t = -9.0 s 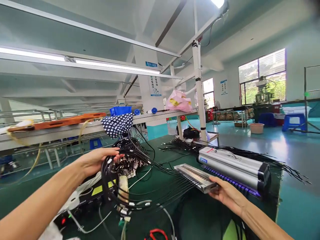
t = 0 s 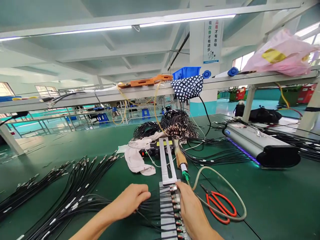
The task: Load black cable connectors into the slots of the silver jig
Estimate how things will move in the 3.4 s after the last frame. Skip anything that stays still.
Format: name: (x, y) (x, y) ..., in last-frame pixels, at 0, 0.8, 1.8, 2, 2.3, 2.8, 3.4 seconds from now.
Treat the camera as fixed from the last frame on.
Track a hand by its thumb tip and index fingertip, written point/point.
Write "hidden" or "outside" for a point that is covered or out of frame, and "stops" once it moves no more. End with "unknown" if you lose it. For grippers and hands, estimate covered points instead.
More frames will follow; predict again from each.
silver slotted jig with hinged lid: (171, 193) (171, 199) (172, 203) (172, 202) (172, 201) (173, 204) (173, 206)
bundle of black cables with metal connectors: (120, 208) (120, 224) outside outside outside outside outside
left hand: (151, 198)/(141, 204) outside/(147, 232) outside outside outside outside outside

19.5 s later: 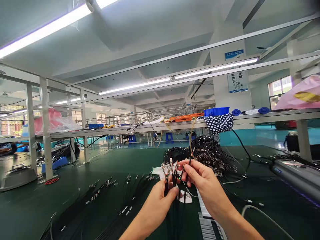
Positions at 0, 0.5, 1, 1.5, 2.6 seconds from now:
bundle of black cables with metal connectors: (175, 200) (178, 203) (179, 207) (180, 209) (177, 211)
left hand: (182, 185)/(184, 183) (187, 188)/(187, 193) (182, 186)/(181, 202) (183, 191)/(186, 210) (180, 188)/(186, 187)
right hand: (183, 163)/(179, 166) (178, 181)/(174, 185) (180, 180)/(180, 188) (176, 186)/(179, 193) (173, 190)/(171, 192)

